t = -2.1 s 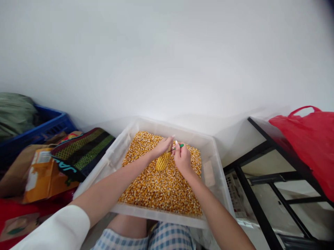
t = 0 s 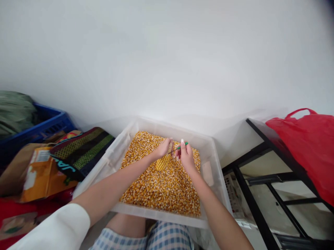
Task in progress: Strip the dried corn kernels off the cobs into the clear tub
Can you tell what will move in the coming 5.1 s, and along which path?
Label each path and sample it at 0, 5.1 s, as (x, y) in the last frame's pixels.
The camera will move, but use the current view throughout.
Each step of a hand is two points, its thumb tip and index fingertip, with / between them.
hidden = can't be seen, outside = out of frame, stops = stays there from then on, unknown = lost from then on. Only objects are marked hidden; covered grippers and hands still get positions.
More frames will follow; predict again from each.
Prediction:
right hand: (182, 142)/(178, 148) (176, 147)/(174, 151)

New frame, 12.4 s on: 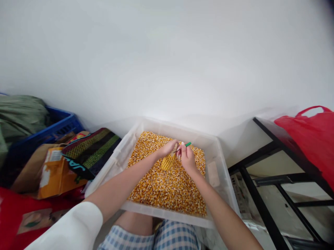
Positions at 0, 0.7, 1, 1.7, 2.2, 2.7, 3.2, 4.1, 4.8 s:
left hand: (179, 143)/(179, 152) (179, 143)/(178, 151) (180, 143)/(179, 152) (179, 143)/(180, 154) (179, 142)/(180, 153) (181, 143)/(179, 153) (180, 142)/(179, 153) (180, 137)/(179, 153) (174, 133)/(175, 145)

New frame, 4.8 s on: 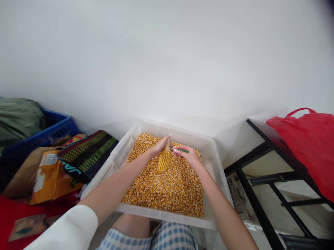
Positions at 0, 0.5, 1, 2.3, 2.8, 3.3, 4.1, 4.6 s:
green-handled screwdriver: (180, 150) (179, 151) (175, 156) (176, 157) (172, 155) (176, 156) (171, 156) (173, 156)
right hand: (177, 150)/(175, 149) (178, 150)/(175, 152) (175, 156)/(174, 158) (175, 155)/(175, 159) (172, 154)/(171, 158) (175, 156)/(176, 162) (170, 155)/(169, 158) (172, 155)/(172, 160)

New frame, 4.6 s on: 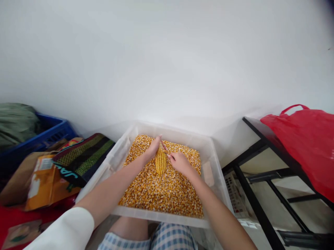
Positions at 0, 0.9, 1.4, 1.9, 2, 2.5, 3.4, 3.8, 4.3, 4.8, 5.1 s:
green-handled screwdriver: (170, 157) (167, 159) (170, 158) (171, 159) (170, 159) (169, 157) (170, 160) (165, 161) (167, 159) stops

